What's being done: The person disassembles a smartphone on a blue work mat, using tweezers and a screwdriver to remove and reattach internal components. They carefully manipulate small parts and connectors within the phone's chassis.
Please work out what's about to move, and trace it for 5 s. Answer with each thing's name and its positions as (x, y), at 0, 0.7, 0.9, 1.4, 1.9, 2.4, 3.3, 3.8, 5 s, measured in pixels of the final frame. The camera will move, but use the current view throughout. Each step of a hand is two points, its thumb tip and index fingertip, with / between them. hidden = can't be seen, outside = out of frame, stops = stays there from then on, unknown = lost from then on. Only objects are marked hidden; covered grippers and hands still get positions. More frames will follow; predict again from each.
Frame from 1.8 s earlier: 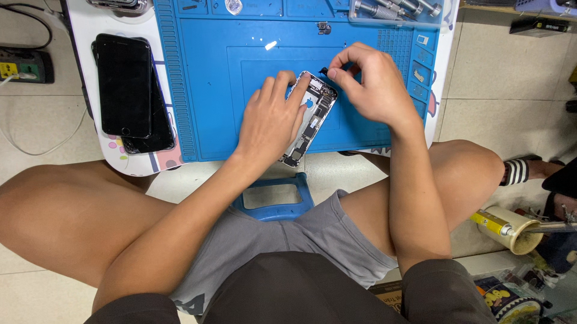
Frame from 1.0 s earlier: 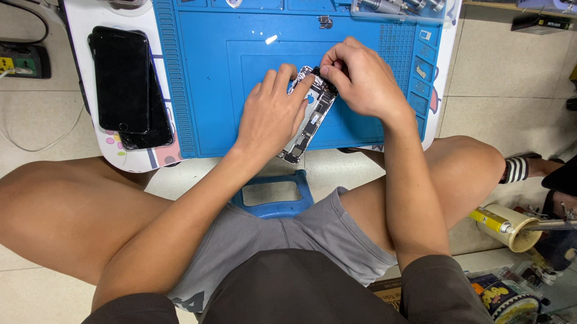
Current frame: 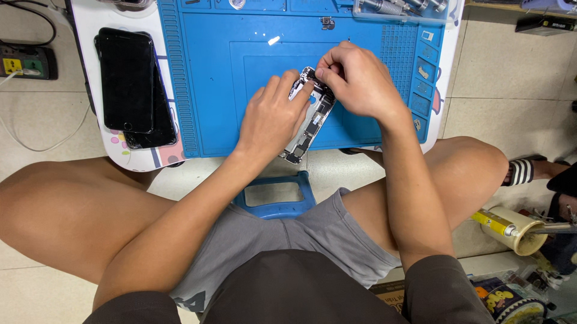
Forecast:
small black flex-cable component: (313, 75) (310, 73) (311, 73) (312, 80) (314, 81) (315, 80) (319, 81) (316, 89) (322, 84)
right hand: (322, 70)/(324, 79) (318, 74)/(322, 76) (320, 69)/(319, 72) (311, 69)/(314, 70) (312, 68)/(316, 71) (316, 66)/(313, 67) (333, 68)/(324, 61) (329, 87)/(323, 88) (334, 76)/(333, 75)

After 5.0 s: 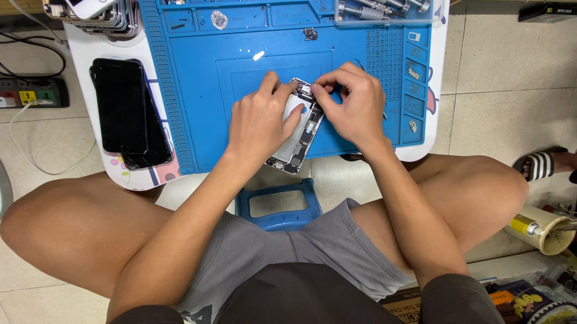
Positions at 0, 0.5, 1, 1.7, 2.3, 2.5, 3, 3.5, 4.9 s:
left hand: (298, 108)/(294, 86) (291, 104)/(293, 81) (286, 105)/(286, 81) (287, 109)/(294, 86) (293, 105)/(296, 85) (293, 104)/(296, 85) (294, 91)/(291, 91) (295, 93)/(294, 87) (281, 109)/(292, 91)
right hand: (317, 86)/(316, 85) (309, 104)/(308, 105) (305, 99)/(307, 99) (322, 92)/(321, 94) (315, 88)/(316, 92) (315, 88)/(317, 91) (323, 93)/(318, 95) (319, 85)/(316, 87) (306, 83)/(307, 83)

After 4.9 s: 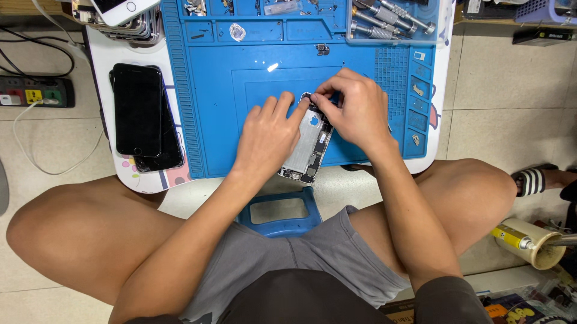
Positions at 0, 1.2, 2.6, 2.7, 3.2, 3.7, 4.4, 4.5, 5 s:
left hand: (293, 120)/(304, 103) (297, 111)/(299, 102) (298, 107)/(301, 103) (299, 107)/(302, 103) (303, 103)/(300, 103) (315, 107)/(299, 108) (318, 101)/(302, 105) stops
right hand: (318, 96)/(319, 96) (327, 97)/(322, 100) (324, 104)/(327, 109) (324, 106)/(326, 111) (323, 111)/(328, 114) (327, 110)/(328, 113) stops

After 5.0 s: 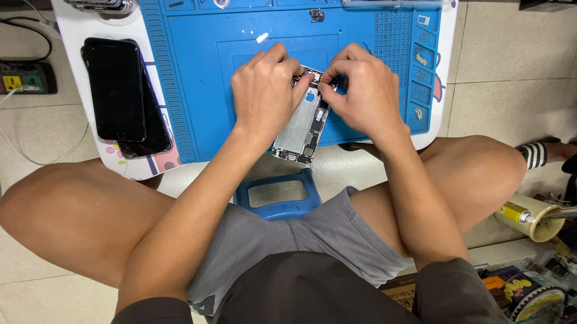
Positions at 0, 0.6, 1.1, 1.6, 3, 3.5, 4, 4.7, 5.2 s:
metal tweezers: hidden hidden hidden hidden (374, 64) (374, 64) (377, 66) (355, 83) (344, 88)
right hand: (323, 81)/(325, 85) (324, 81)/(325, 87) (325, 82)/(326, 87) (324, 81)/(326, 85) (322, 81)/(324, 88) (322, 83)/(325, 86) (354, 56)/(358, 55) (340, 81)/(340, 76) (336, 84)/(332, 83)

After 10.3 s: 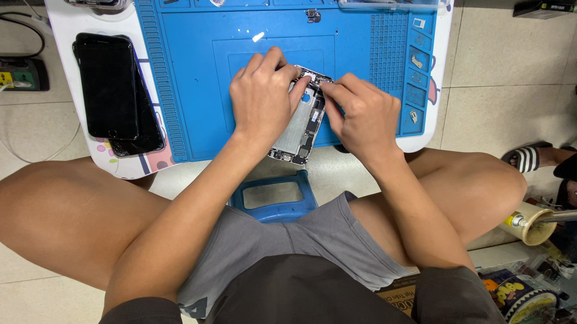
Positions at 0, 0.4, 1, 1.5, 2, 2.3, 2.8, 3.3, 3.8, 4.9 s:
metal tweezers: (335, 95) (339, 95) (339, 95) (339, 95) (356, 89) (338, 106) (339, 102) (337, 103) (336, 101) (342, 92)
left hand: (308, 74)/(295, 77) (309, 73)/(295, 77) (309, 74)/(296, 77) (309, 75)/(294, 77) (307, 71)/(295, 78) (302, 72)/(296, 76) (300, 75)/(295, 74) (300, 72)/(293, 74) (297, 81)/(296, 64) (299, 93)/(310, 88)
right hand: (327, 90)/(323, 85) (331, 88)/(326, 84) (331, 89)/(325, 82) (330, 89)/(324, 82) (343, 84)/(342, 77) (325, 98)/(320, 81) (328, 95)/(323, 81) (328, 98)/(318, 85) (325, 97)/(318, 85) (331, 97)/(320, 84)

